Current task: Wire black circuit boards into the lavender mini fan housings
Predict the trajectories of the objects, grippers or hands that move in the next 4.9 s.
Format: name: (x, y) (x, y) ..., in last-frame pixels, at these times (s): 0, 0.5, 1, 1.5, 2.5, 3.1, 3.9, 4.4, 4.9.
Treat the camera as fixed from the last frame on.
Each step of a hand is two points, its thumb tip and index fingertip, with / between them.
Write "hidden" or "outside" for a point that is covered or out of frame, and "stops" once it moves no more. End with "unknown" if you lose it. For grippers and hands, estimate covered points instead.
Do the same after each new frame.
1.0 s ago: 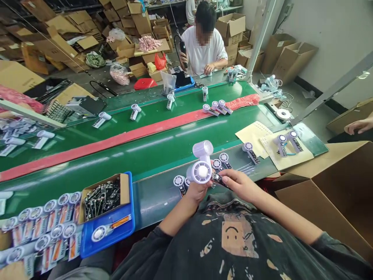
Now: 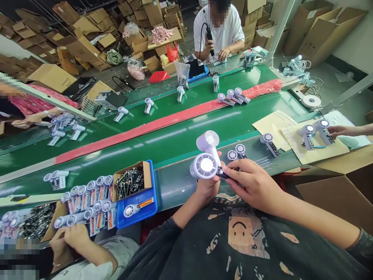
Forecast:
lavender mini fan with circuit board: (208, 166) (210, 160) (216, 155) (220, 154) (230, 150) (255, 135) (253, 139) (244, 143) (236, 149)
lavender mini fan with circuit board: (208, 142) (209, 139) (213, 134) (218, 133) (227, 128) (227, 140) (228, 142) (221, 145) (212, 150)
left hand: (218, 178)/(220, 152) (220, 171)/(223, 149) (225, 163)/(225, 145) (230, 162)/(233, 143) (243, 160)/(237, 145) (235, 158)/(233, 149) (233, 157)/(228, 141) (227, 160)/(221, 143) (217, 167)/(213, 150)
right hand: (229, 178)/(220, 170) (227, 173)/(218, 158) (234, 167)/(229, 154) (242, 166)/(238, 153) (241, 167)/(237, 153) (259, 151)/(252, 138) (251, 156)/(255, 142) (242, 159)/(247, 144) (232, 168)/(239, 150)

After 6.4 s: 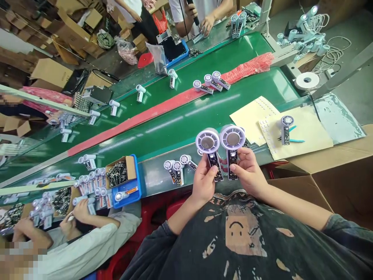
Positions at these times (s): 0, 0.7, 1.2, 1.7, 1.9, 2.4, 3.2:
lavender mini fan with circuit board: (233, 147) (210, 157) (199, 163) (201, 163) (203, 163) (202, 162) (202, 160)
lavender mini fan with circuit board: (210, 149) (189, 163) (180, 171) (183, 170) (186, 168) stops
left hand: (217, 165)/(213, 149) (199, 180)/(191, 160) (189, 188)/(182, 167) (192, 188)/(182, 167) (193, 187)/(183, 167) (192, 186)/(183, 166) (193, 183)/(183, 164)
right hand: (230, 166)/(237, 151) (210, 179)/(217, 160) (200, 186)/(207, 166) (201, 186)/(208, 166) (201, 185)/(209, 165) (201, 185)/(209, 165) (201, 182)/(209, 162)

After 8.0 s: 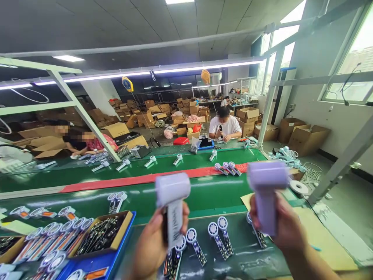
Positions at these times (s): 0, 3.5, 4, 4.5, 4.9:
lavender mini fan with circuit board: (267, 191) (209, 168) stops
lavender mini fan with circuit board: (173, 202) (203, 168) stops
lavender mini fan with circuit board: (217, 237) (217, 237) (217, 237) (214, 222) (211, 210)
lavender mini fan with circuit board: (225, 233) (225, 233) (222, 228) (230, 217) (225, 208)
left hand: (164, 214)/(178, 208) (205, 242)/(202, 247) unknown
right hand: (249, 200)/(240, 196) (213, 185)/(215, 180) (230, 231)/(231, 226) (229, 227)/(233, 217) (215, 217)/(222, 205)

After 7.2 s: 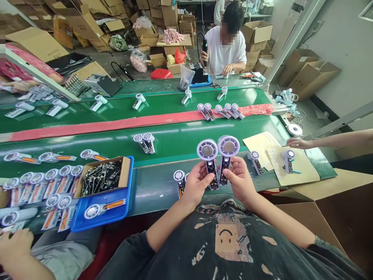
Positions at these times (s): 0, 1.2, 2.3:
lavender mini fan with circuit board: (209, 158) (217, 151) (215, 166)
lavender mini fan with circuit board: (227, 154) (251, 133) (241, 154)
left hand: (215, 173)/(212, 161) (251, 147)/(240, 142) (237, 167)/(232, 162)
right hand: (224, 170)/(231, 159) (256, 144)/(254, 137) (245, 165)/(243, 157)

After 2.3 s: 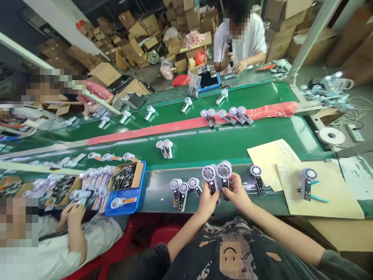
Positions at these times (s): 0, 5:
lavender mini fan with circuit board: (210, 178) (181, 145)
lavender mini fan with circuit board: (224, 175) (227, 129)
left hand: (218, 190)/(214, 182) (180, 153)/(189, 150)
right hand: (224, 189)/(226, 178) (229, 135)/(223, 132)

